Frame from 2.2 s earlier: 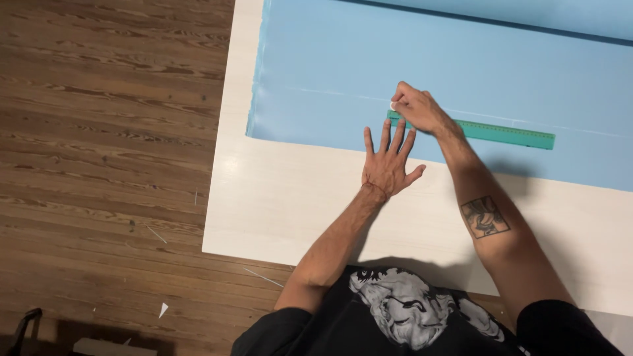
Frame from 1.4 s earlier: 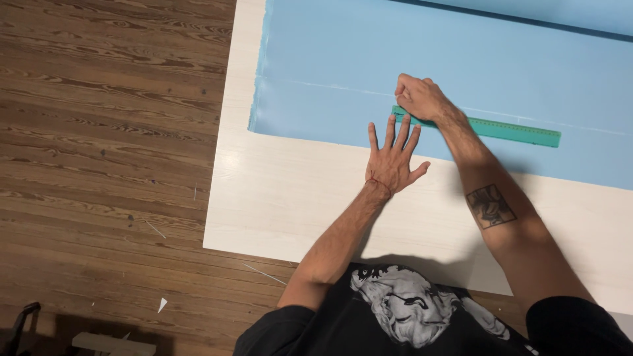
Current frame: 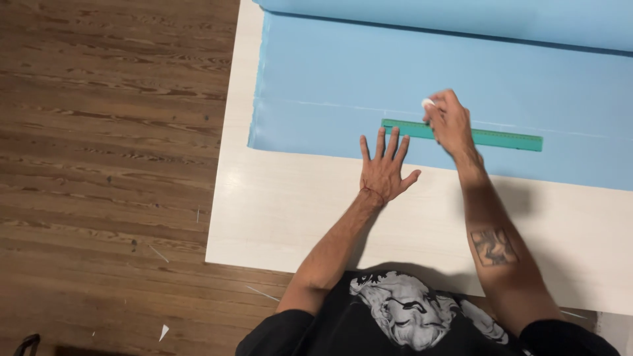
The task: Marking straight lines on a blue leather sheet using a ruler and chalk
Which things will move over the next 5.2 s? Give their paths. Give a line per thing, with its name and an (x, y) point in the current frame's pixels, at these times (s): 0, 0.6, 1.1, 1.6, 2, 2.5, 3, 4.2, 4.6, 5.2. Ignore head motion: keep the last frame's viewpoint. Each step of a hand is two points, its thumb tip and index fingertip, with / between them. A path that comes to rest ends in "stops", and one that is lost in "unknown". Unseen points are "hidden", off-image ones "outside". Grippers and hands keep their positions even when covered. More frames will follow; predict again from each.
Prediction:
green plastic ruler: (462, 135) (394, 129) (360, 121) (349, 119) (346, 118) (347, 119) (345, 118) (337, 119) stops
white tailor's chalk: (427, 103) (420, 148) (392, 147) (380, 147) (377, 147) (380, 146) (315, 108) hidden hidden hidden
left hand: (420, 172)/(408, 137) (353, 161)/(338, 130) (323, 150)/(303, 123) (316, 142)/(292, 120) (315, 143)/(292, 118) (316, 144)/(293, 118) (309, 152)/(290, 120) (302, 155)/(293, 129) stops
right hand: (426, 105)/(428, 100) (416, 148)/(420, 143) (386, 148)/(391, 146) (375, 148)/(378, 144) (372, 148)/(376, 144) (375, 146)/(377, 143) (313, 109)/(318, 103) (281, 100)/(282, 98) stops

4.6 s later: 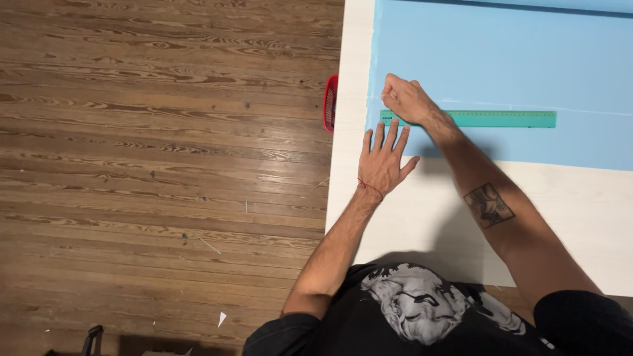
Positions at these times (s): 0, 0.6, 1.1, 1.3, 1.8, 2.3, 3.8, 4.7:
green plastic ruler: (469, 119) (469, 120) (468, 133) (469, 141) (467, 146) (621, 194) outside outside
white tailor's chalk: hidden hidden (461, 113) (523, 136) (551, 159) outside outside outside
left hand: (419, 158)/(406, 128) (419, 157)/(406, 128) (414, 171)/(404, 141) (412, 180)/(403, 150) (406, 173)/(390, 141) (549, 199)/(550, 182) outside outside
right hand: (384, 98)/(385, 95) (380, 96)/(382, 94) (461, 112)/(463, 111) (526, 134)/(525, 132) (556, 158)/(551, 154) outside outside outside

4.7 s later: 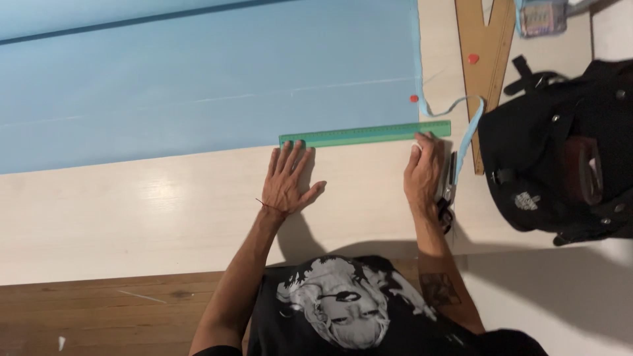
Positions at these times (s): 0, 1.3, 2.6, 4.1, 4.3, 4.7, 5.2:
green plastic ruler: (365, 134) (381, 138) (382, 138) (365, 145) (364, 143) (367, 143) (369, 144)
white tailor's chalk: (416, 146) (420, 147) (423, 145) (306, 139) stops
right hand: (416, 146)/(416, 134) (419, 146)/(421, 136) (424, 144)/(428, 140) (305, 138)/(307, 134) stops

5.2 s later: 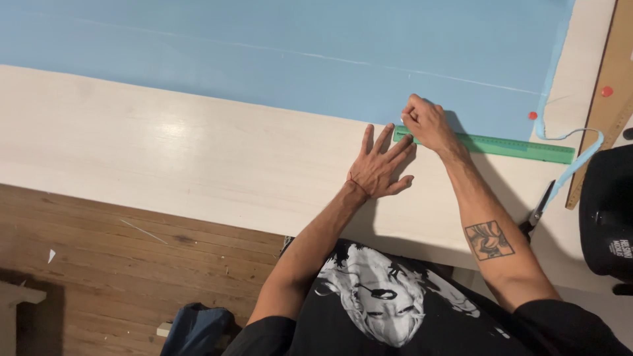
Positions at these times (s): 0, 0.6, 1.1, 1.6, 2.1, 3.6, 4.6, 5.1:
green plastic ruler: (484, 144) (471, 142) (482, 133) (465, 137) (390, 138) (346, 112) (355, 114) (353, 116)
white tailor's chalk: (404, 121) (539, 139) (557, 136) (538, 139) (487, 150) (427, 142) (434, 142) (436, 126)
left hand: (412, 177)/(415, 143) (409, 177)/(407, 143) (408, 170)/(403, 142) (406, 160)/(394, 134) (319, 147)/(310, 132) (286, 130)/(274, 106) (287, 134)/(280, 108) (287, 135)/(280, 109)
right hand: (402, 117)/(405, 114) (546, 140)/(543, 139) (565, 135)/(545, 152) (544, 139)/(540, 141) (490, 147)/(487, 153) (427, 141)/(429, 139) (433, 141)/(437, 139) (432, 126)/(437, 126)

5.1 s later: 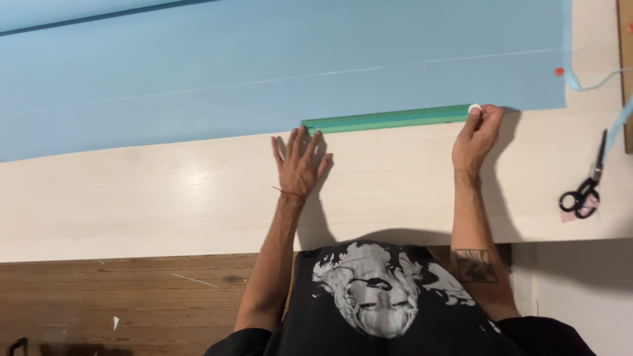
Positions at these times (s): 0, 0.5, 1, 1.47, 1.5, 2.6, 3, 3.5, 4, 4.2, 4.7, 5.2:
green plastic ruler: (390, 120) (384, 120) (376, 121) (379, 121) (379, 122) (381, 121) (394, 119) (397, 121) (400, 123) (416, 124) (428, 124) (424, 118)
white tailor's chalk: (475, 108) (310, 118) (309, 119) (312, 119) (312, 118) (319, 104) (470, 108) (489, 112) (477, 186) (470, 184) (454, 178) (450, 181)
left hand: (330, 153)/(319, 131) (332, 159)/(323, 133) (330, 160)/(323, 134) (331, 160)/(325, 135) (331, 160)/(326, 136) (331, 158)/(326, 136) (330, 159)/(322, 134) (343, 150)/(325, 134) (363, 82)/(348, 62) (391, 54)/(399, 29) (430, 164)/(436, 111) (428, 159)/(430, 108)
right hand: (472, 109)/(476, 108) (311, 117)/(312, 112) (310, 118)/(311, 113) (311, 117)/(314, 113) (311, 116)/(314, 112) (322, 101)/(323, 96) (473, 103)/(473, 102) (490, 115)/(490, 105) (479, 183)/(471, 179) (446, 197)/(439, 195) (458, 175)/(449, 177) (452, 178)/(445, 178)

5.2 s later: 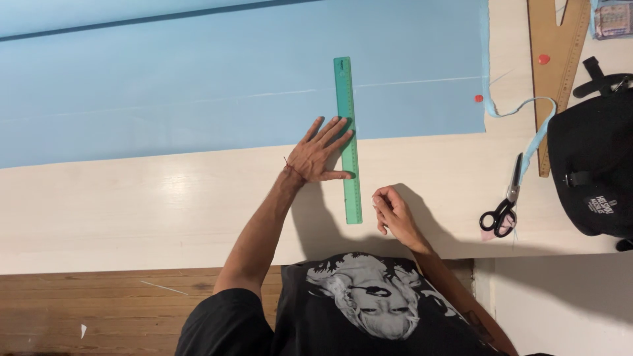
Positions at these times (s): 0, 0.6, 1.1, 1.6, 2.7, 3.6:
green plastic ruler: (348, 140) (350, 141) (350, 142) (349, 143) (350, 140) (324, 166)
white tailor's chalk: (376, 201) (375, 198) (378, 161) (361, 89) (357, 86) (386, 178)
left hand: (353, 180)/(354, 131) (354, 181)/(354, 132) (355, 181)/(354, 132) (355, 180)/(354, 131) (352, 180)/(352, 131) (332, 202)/(327, 155)
right hand: (377, 198)/(373, 198) (375, 200)/(374, 193) (377, 160)/(378, 159) (362, 84)/(364, 82) (361, 80)/(362, 86) (387, 177)/(385, 173)

